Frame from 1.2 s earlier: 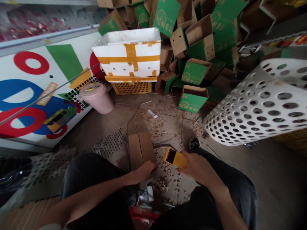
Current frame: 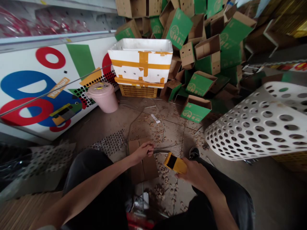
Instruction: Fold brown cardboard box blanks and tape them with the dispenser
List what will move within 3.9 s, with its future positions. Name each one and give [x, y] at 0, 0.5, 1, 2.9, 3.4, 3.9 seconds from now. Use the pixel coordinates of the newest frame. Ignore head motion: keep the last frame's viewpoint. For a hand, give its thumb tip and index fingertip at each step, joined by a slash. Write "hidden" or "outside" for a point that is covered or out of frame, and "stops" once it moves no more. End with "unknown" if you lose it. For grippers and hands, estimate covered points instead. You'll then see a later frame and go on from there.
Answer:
left hand: [155, 148]/[153, 148] [156, 146]/[154, 150] [153, 139]/[150, 146] [147, 133]/[146, 133] [152, 140]/[152, 140] [149, 133]/[150, 139]

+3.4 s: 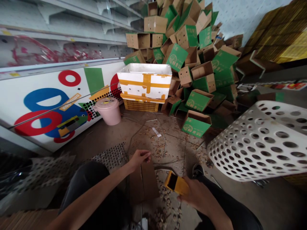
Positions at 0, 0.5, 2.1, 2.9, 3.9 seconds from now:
brown cardboard box: [143, 179] [143, 179] [146, 163] [143, 160] [142, 156]
left hand: [151, 153]/[152, 154] [149, 146]/[150, 153] [145, 161]/[146, 150] [140, 145]/[140, 148] [140, 142]/[137, 139]

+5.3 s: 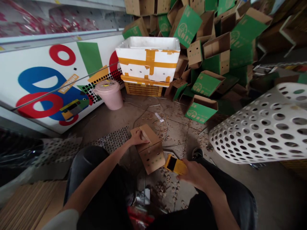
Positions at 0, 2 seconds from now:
yellow tape dispenser: [176, 165] [134, 107]
brown cardboard box: [149, 148] [145, 155]
left hand: [149, 142]/[142, 132] [137, 109]/[132, 112]
right hand: [180, 175]/[181, 167] [150, 128]/[151, 123]

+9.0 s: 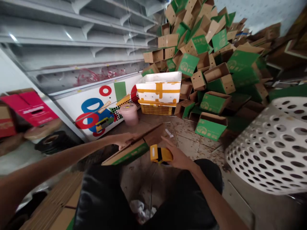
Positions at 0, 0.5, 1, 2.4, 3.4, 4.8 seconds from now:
yellow tape dispenser: [161, 155] [154, 169] [150, 170] [145, 168] [149, 165] [151, 161]
brown cardboard box with green print: [134, 147] [138, 166] [140, 156] [146, 164] [145, 165] [143, 166]
left hand: [125, 139]/[136, 132] [138, 162]/[144, 159] [125, 153]/[122, 158] [137, 155]/[137, 159] [141, 171]/[138, 170] [153, 159]/[154, 158]
right hand: [166, 160]/[164, 154] [161, 171]/[156, 165] [160, 168]/[153, 164] [148, 174]/[152, 168] [149, 172]/[152, 169] [145, 165]/[153, 161]

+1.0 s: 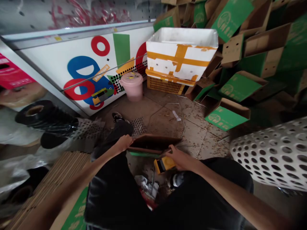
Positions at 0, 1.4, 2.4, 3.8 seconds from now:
yellow tape dispenser: [164, 165] [157, 161] [161, 156] [164, 154]
brown cardboard box with green print: [151, 146] [158, 156] [156, 155] [153, 155]
left hand: [134, 140]/[130, 144] [146, 143]/[146, 147] [152, 162]/[147, 158] [164, 148]/[164, 146]
right hand: [176, 165]/[167, 159] [160, 169]/[166, 163] [161, 165]/[165, 162] [158, 157]/[167, 154]

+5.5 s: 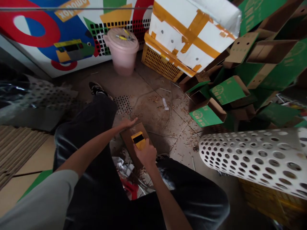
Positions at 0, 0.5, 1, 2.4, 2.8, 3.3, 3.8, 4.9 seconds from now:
yellow tape dispenser: [139, 140] [139, 140] [140, 140] [152, 175] [162, 165] [179, 148] [181, 129] [170, 127]
brown cardboard box with green print: [135, 142] hidden hidden [139, 147] [138, 146] [142, 148] [140, 132] [135, 126]
right hand: [135, 145]/[145, 142] [135, 144]/[145, 143] [136, 143]/[145, 143] [151, 181]/[156, 175] [142, 165]/[146, 165] [175, 153]/[178, 151] [177, 130]/[181, 130] [165, 130]/[172, 129]

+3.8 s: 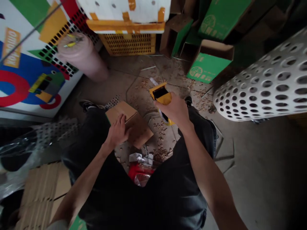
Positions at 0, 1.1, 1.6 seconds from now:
yellow tape dispenser: [162, 98] [151, 103] [152, 104]
brown cardboard box with green print: [130, 124] [124, 121] [125, 123]
left hand: [131, 128]/[126, 114] [120, 115]/[117, 108] [120, 118]/[119, 112]
right hand: [155, 101]/[165, 98] [146, 108]/[156, 104] [147, 110]/[156, 104]

